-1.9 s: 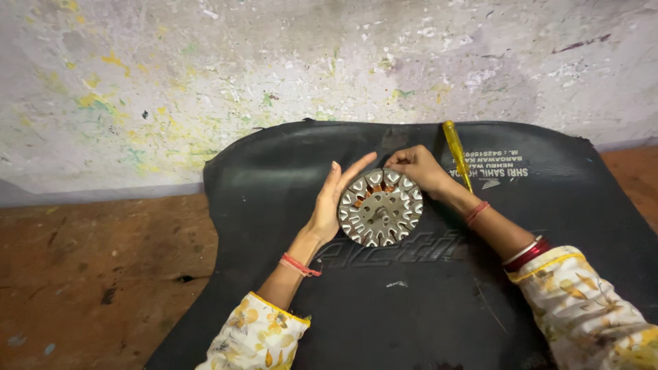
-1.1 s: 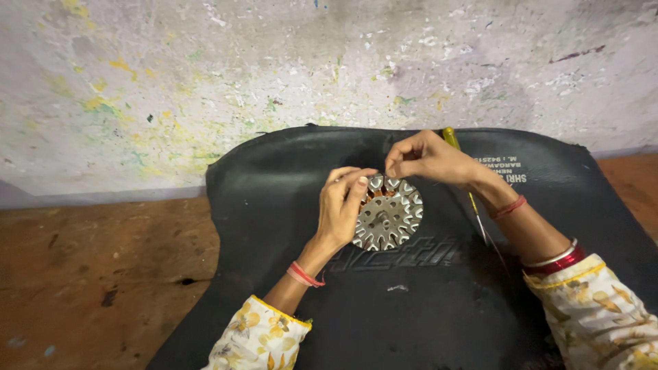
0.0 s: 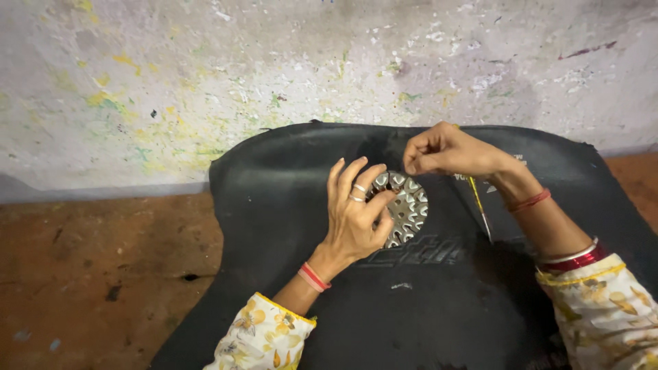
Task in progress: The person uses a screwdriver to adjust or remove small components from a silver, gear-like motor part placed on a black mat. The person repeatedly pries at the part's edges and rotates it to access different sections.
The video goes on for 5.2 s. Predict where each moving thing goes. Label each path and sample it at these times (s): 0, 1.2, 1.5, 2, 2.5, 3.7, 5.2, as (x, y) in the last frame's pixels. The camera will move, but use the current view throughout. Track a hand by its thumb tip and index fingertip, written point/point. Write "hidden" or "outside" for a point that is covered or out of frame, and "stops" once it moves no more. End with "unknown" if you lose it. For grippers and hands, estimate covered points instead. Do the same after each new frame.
thin copper wire: hidden (484, 289) (485, 286) (451, 219) (457, 219) hidden hidden
left hand: (384, 209)/(391, 195) (354, 168)/(382, 162) (359, 175)/(383, 171) (371, 182)/(376, 163) (373, 187)/(368, 164) (405, 206)/(402, 200) (393, 204)/(398, 190)
right hand: (413, 170)/(411, 175) (389, 178)/(382, 183) (393, 168)/(389, 172) (398, 167)/(391, 169) (402, 186)/(399, 185) (471, 219)/(455, 215) (400, 174)/(397, 173)

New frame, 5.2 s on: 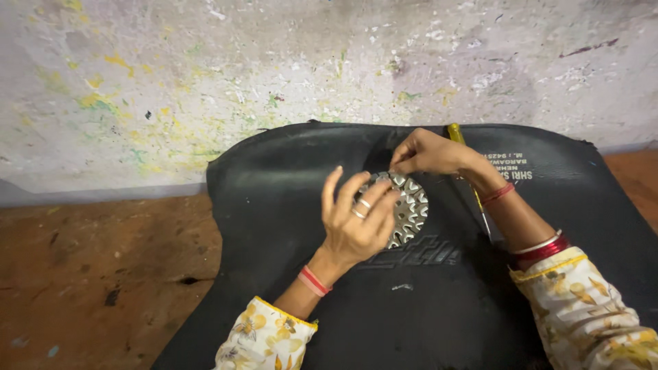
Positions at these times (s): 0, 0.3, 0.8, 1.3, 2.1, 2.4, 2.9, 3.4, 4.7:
silver gear-like motor stator: (401, 211) (390, 212) stops
left hand: (389, 205)/(394, 191) (380, 188)/(373, 159) (367, 178)/(378, 164) (373, 188)/(371, 168) (353, 157)/(382, 171) (357, 160)/(391, 168) (358, 163)/(389, 168) (368, 174)/(387, 171) (355, 163)/(384, 164)
right hand: (396, 174)/(393, 173) (391, 169)/(386, 168) (388, 167)/(384, 167) (416, 175)/(412, 168) (393, 160)/(394, 151) (395, 165)/(395, 157) (396, 166)/(394, 158) (405, 166)/(398, 159) (396, 147)/(401, 142)

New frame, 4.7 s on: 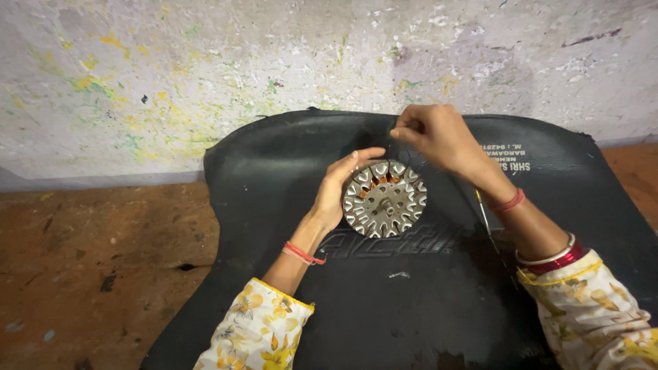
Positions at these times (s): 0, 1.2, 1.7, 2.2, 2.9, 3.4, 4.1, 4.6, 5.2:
silver gear-like motor stator: (385, 199) (384, 199) (386, 200) (395, 202) (400, 202) (387, 201) stops
left hand: (354, 151)/(383, 152) (356, 155)/(384, 168) (361, 174)/(360, 161) (390, 184)/(389, 170) (387, 198)/(391, 184) (372, 169)/(373, 145) (375, 174)/(375, 158) stops
right hand: (395, 135)/(401, 130) (406, 152)/(407, 147) (409, 163)/(405, 159) (406, 170)/(399, 169) (399, 163)/(393, 162) (391, 163)/(388, 163) (431, 176)/(429, 181) (388, 149)/(389, 143) (392, 167)/(390, 159)

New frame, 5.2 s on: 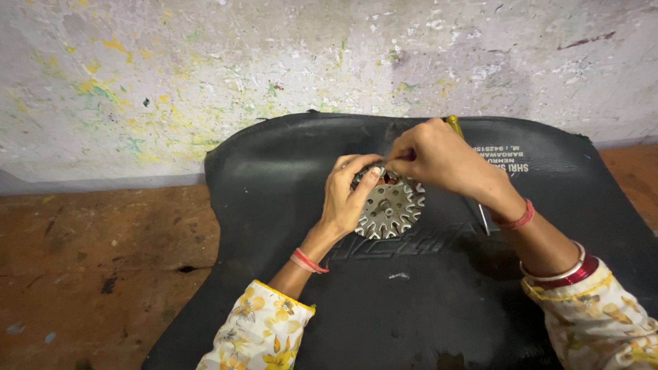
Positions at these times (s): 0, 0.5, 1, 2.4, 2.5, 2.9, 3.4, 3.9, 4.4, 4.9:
left hand: (376, 172)/(376, 160) (383, 177)/(380, 161) (391, 187)/(380, 163) (394, 184)/(383, 166) (394, 184)/(383, 166) (391, 187)/(384, 168) (383, 191)/(384, 170) stops
right hand: (393, 168)/(391, 160) (412, 209)/(402, 208) (424, 191)/(416, 183) (409, 165)/(405, 166) (409, 166)/(405, 168) (399, 184)/(385, 181) (429, 206)/(424, 204) (523, 336)/(522, 324) (555, 343)/(549, 332) (483, 113)/(486, 117)

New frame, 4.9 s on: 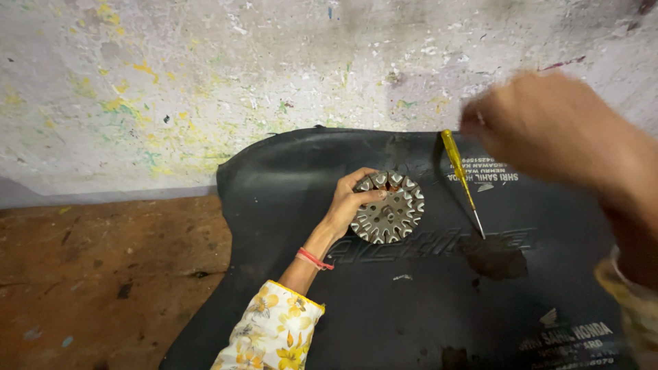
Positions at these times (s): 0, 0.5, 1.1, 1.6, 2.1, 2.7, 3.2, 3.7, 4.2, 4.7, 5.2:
thin copper wire: hidden hidden hidden hidden (478, 244) (477, 265) (473, 270) (448, 264) (398, 138) (394, 146) hidden
left hand: (384, 195)/(384, 180) (383, 194)/(384, 179) (381, 193)/(383, 177) (383, 195)/(385, 179) (382, 196)/(383, 180) (381, 196)/(382, 180) (383, 194)/(384, 178) (384, 196)/(387, 178) (360, 174)/(379, 165) (386, 165)/(394, 172) (372, 166)/(377, 165)
right hand: (477, 125)/(480, 128) (495, 108)/(494, 110) (436, 198)/(408, 179) (437, 216)/(431, 209) (434, 199)/(433, 196) (442, 203)/(438, 200) (437, 202)/(435, 196) (417, 135)/(422, 130) (410, 143)/(414, 139) (406, 140)/(410, 134) (419, 163)/(417, 158)

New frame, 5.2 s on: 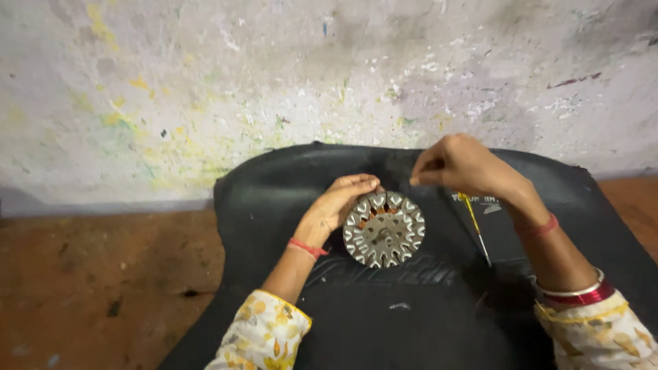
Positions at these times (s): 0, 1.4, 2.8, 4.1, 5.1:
left hand: (374, 183)/(378, 183) (383, 186)/(387, 188) (387, 187)/(390, 195) (383, 183)/(388, 191) (380, 177)/(388, 194)
right hand: (419, 182)/(418, 177) (409, 210)/(399, 200) (416, 213)/(404, 204) (414, 196)/(414, 192) (411, 206)/(404, 200)

